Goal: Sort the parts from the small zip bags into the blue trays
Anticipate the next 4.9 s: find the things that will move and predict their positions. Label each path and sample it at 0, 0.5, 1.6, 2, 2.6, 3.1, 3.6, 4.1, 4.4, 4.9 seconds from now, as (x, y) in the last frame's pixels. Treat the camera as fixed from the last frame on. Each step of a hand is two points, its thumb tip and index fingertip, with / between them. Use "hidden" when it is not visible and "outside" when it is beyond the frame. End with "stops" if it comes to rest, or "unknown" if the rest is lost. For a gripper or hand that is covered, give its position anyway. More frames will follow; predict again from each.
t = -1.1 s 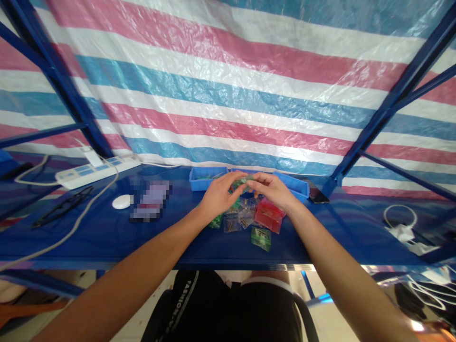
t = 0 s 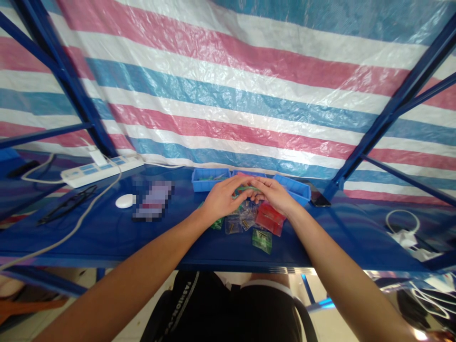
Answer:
right hand: (252, 182)/(245, 184) (253, 181)/(254, 187) (252, 183)/(253, 189) (255, 180)/(256, 187) (257, 176)/(250, 182) (248, 187)/(246, 193) stops

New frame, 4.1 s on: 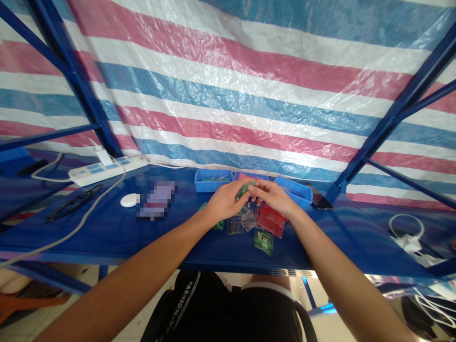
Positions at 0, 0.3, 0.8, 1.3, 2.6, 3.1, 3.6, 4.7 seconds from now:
left hand: (249, 194)/(255, 182) (249, 195)/(255, 182) (249, 197)/(255, 184) (249, 197)/(256, 186) (250, 192)/(252, 188) (250, 194)/(251, 194) (250, 198)/(246, 200) (249, 191)/(253, 179)

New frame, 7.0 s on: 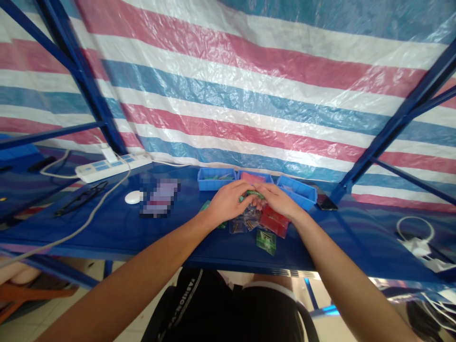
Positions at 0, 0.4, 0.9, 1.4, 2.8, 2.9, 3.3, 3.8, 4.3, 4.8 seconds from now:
small green zip bag: (252, 194) (245, 187) (253, 189) (252, 182) (290, 182) (288, 184) hidden hidden hidden hidden
translucent red zip bag: (274, 219) (274, 219) (274, 219) (274, 219) (274, 219) (274, 219) (272, 212) (263, 201) (255, 187) (257, 186)
clear zip bag of metal parts: (252, 219) (252, 219) (252, 219) (252, 219) (252, 219) (252, 216) (252, 216) (249, 212) (251, 205) (254, 205)
left hand: (253, 196)/(257, 192) (250, 191)/(251, 189) (251, 192)/(260, 180) (253, 188)/(254, 183) (262, 228)/(270, 214) (262, 223)/(268, 214) (261, 210)/(261, 211) (252, 191)/(252, 193) (247, 184)/(247, 187) (250, 187)/(250, 191)
right hand: (254, 184)/(251, 200) (251, 187)/(254, 197) (258, 181)/(265, 197) (263, 176)/(260, 188) (290, 180)/(292, 178) (287, 182)/(288, 182) (285, 175)/(286, 177) (257, 188)/(257, 192) (252, 195)/(258, 200) (253, 191)/(255, 195)

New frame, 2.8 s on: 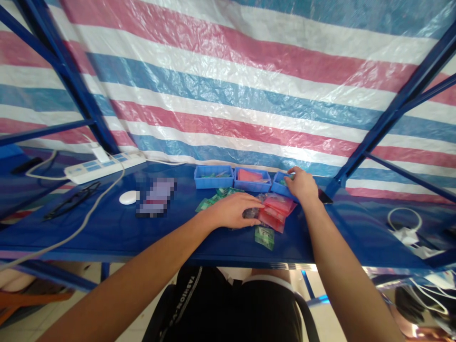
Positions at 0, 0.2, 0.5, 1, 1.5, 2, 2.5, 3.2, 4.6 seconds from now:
translucent red zip bag: (273, 213) (273, 213) (270, 208) (260, 198) (253, 184) (254, 183) (254, 195) (254, 190) (250, 189)
clear zip bag of metal parts: (251, 214) (250, 213) (250, 213) (247, 209) (248, 202) (251, 202) (252, 214) (249, 207) (249, 207)
left hand: (260, 224)/(268, 210) (260, 219)/(265, 210) (259, 207)/(258, 208) (250, 188)/(249, 190) (244, 182)/(244, 184) (247, 184)/(247, 188) (248, 196)/(247, 198) (248, 188)/(247, 193) (246, 188)/(246, 192)
right hand: (286, 176)/(289, 174) (284, 178)/(284, 178) (281, 171)/(282, 173) (254, 185)/(254, 189) (249, 192)/(255, 196) (251, 188)/(253, 192) (249, 198)/(256, 204) (249, 191)/(254, 197) (249, 188)/(251, 196)

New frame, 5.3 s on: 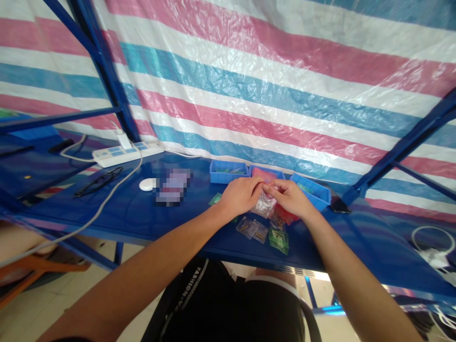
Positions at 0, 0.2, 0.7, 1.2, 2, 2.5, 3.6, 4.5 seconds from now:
translucent red zip bag: (267, 189) (269, 186) (270, 184) (269, 184) (268, 190) (274, 186) (270, 181) (279, 188)
clear zip bag of metal parts: (265, 205) (267, 202) (267, 201) (267, 202) (264, 210) (272, 198) (265, 188) hidden
left hand: (261, 187)/(262, 188) (262, 185)/(263, 186) (265, 184)/(270, 183) (265, 187)/(270, 185) (263, 193)/(265, 192) (276, 209)/(285, 193) (266, 187)/(270, 169) (274, 196)/(285, 176)
right hand: (265, 188)/(267, 196) (265, 187)/(266, 192) (267, 184)/(267, 186) (267, 186)/(267, 190) (265, 193)/(266, 198) (277, 175)/(273, 176) (270, 187)/(262, 181) (279, 174)/(278, 169)

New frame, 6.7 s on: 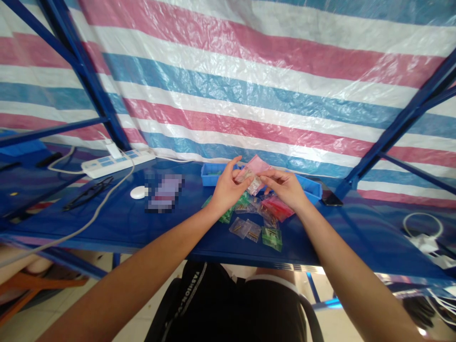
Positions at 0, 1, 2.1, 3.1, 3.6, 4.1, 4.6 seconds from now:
translucent red zip bag: (256, 171) (267, 166) (263, 168) (262, 170) (259, 172) stops
clear zip bag of metal parts: (253, 182) (261, 170) (257, 170) (256, 170) (254, 172) stops
left hand: (254, 177)/(243, 158) (261, 206)/(261, 201) (259, 203)/(260, 200) (259, 204)/(260, 200) (259, 204)/(260, 200) (259, 204)/(259, 200) (253, 200)/(259, 197)
right hand: (262, 179)/(258, 178) (262, 172)/(267, 162) (261, 174)/(261, 168) (261, 175)/(263, 166) (260, 176)/(261, 169) (261, 177)/(261, 168) (263, 176)/(262, 173)

